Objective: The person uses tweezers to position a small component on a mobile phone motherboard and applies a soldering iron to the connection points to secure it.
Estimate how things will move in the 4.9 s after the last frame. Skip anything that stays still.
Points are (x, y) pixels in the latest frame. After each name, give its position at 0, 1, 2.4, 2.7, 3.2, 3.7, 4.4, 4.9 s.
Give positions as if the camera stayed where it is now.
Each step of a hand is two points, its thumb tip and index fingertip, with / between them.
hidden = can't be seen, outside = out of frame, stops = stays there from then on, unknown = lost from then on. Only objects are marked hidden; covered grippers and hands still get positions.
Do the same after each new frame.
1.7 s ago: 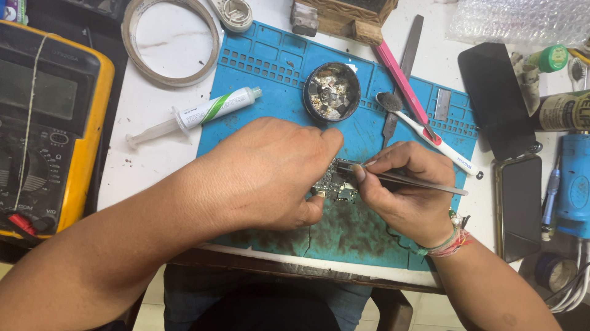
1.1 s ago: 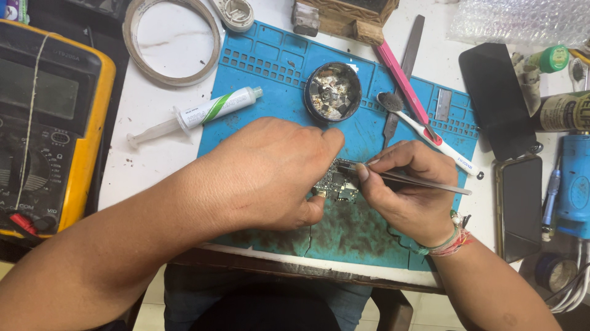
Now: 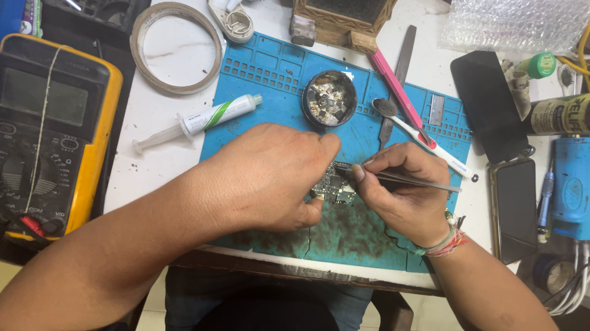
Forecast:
metal tweezers: (398, 178) (398, 178) (397, 180) (405, 177) (422, 147) (411, 154) (409, 153) (433, 144)
round black parts container: (329, 99) (329, 99) (329, 99) (329, 99) (334, 99) (340, 129) (342, 134) (338, 104)
left hand: (311, 204)/(312, 162) (310, 203)/(312, 162) (310, 204)/(311, 162) (312, 212)/(314, 162) (336, 133)/(321, 68) (349, 156)/(325, 113) (351, 162)/(325, 116) (340, 146)/(341, 82)
right hand: (361, 171)/(370, 170) (360, 171)/(370, 169) (359, 175)/(370, 174) (367, 169)/(378, 167) (394, 146)/(403, 126) (382, 147)/(388, 134) (383, 145)/(388, 133) (413, 141)/(414, 132)

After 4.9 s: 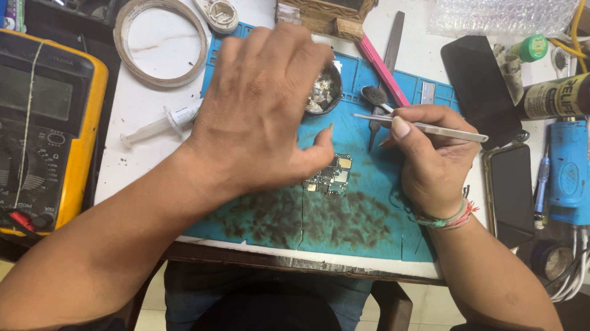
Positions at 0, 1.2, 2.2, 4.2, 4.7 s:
metal tweezers: (420, 128) (387, 165) (388, 165) (317, 104) (365, 120)
phone motherboard: (329, 176) (320, 171) (319, 171) (282, 139) (282, 139)
round black parts container: (322, 90) (264, 71) stops
left hand: (325, 132)/(321, 66) (305, 194)/(304, 147) (305, 193)/(301, 150) unknown
right hand: (400, 126)/(402, 117) (357, 165)/(360, 158) (359, 165)/(362, 158) (312, 119)/(313, 100) (307, 116)/(309, 102)

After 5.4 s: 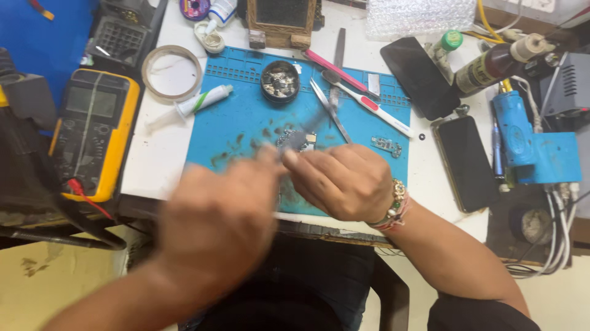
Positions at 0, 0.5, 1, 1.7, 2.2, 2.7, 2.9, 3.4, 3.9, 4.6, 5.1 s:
phone motherboard: (299, 141) (299, 141) (316, 174) (326, 178) (327, 178) (327, 176) (328, 177) (331, 179) (327, 181) (332, 178) (331, 170)
grey soldering iron: (293, 144) (394, 130) (409, 167) (418, 209) (418, 208) (419, 209) (418, 208) (432, 191) (432, 172) (475, 167) (429, 219)
left hand: (269, 176)/(260, 164) (300, 229)/(308, 193) (297, 202)/(298, 146) (302, 206)/(299, 158) (302, 205)/(302, 155) (304, 204)/(304, 153) (302, 205)/(304, 153) (321, 211)/(302, 166) (312, 211)/(313, 162) (316, 207)/(319, 147) (313, 203)/(309, 149)
right hand: (297, 168)/(295, 152) (377, 112)/(384, 90) (378, 147)/(388, 144) (381, 194)/(391, 193) (383, 192)/(393, 192) (384, 193)/(392, 192) (384, 194)/(393, 193) (404, 168)/(416, 170) (411, 147)/(416, 146) (474, 152)/(461, 141) (400, 189)/(397, 197)

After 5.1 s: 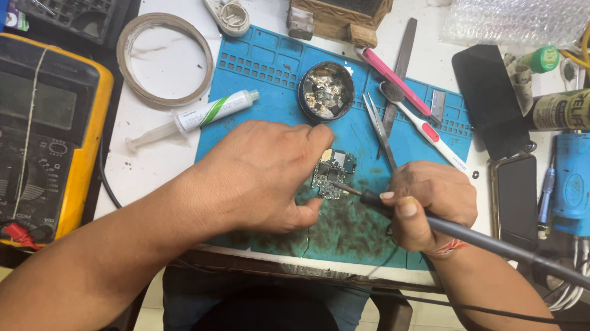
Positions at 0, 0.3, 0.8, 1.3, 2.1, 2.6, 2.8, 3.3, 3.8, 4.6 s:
grey soldering iron: (433, 222) (425, 220) (419, 219) (419, 221) stops
right hand: (404, 192)/(400, 200) (391, 188)/(393, 197) (381, 187)/(387, 198) stops

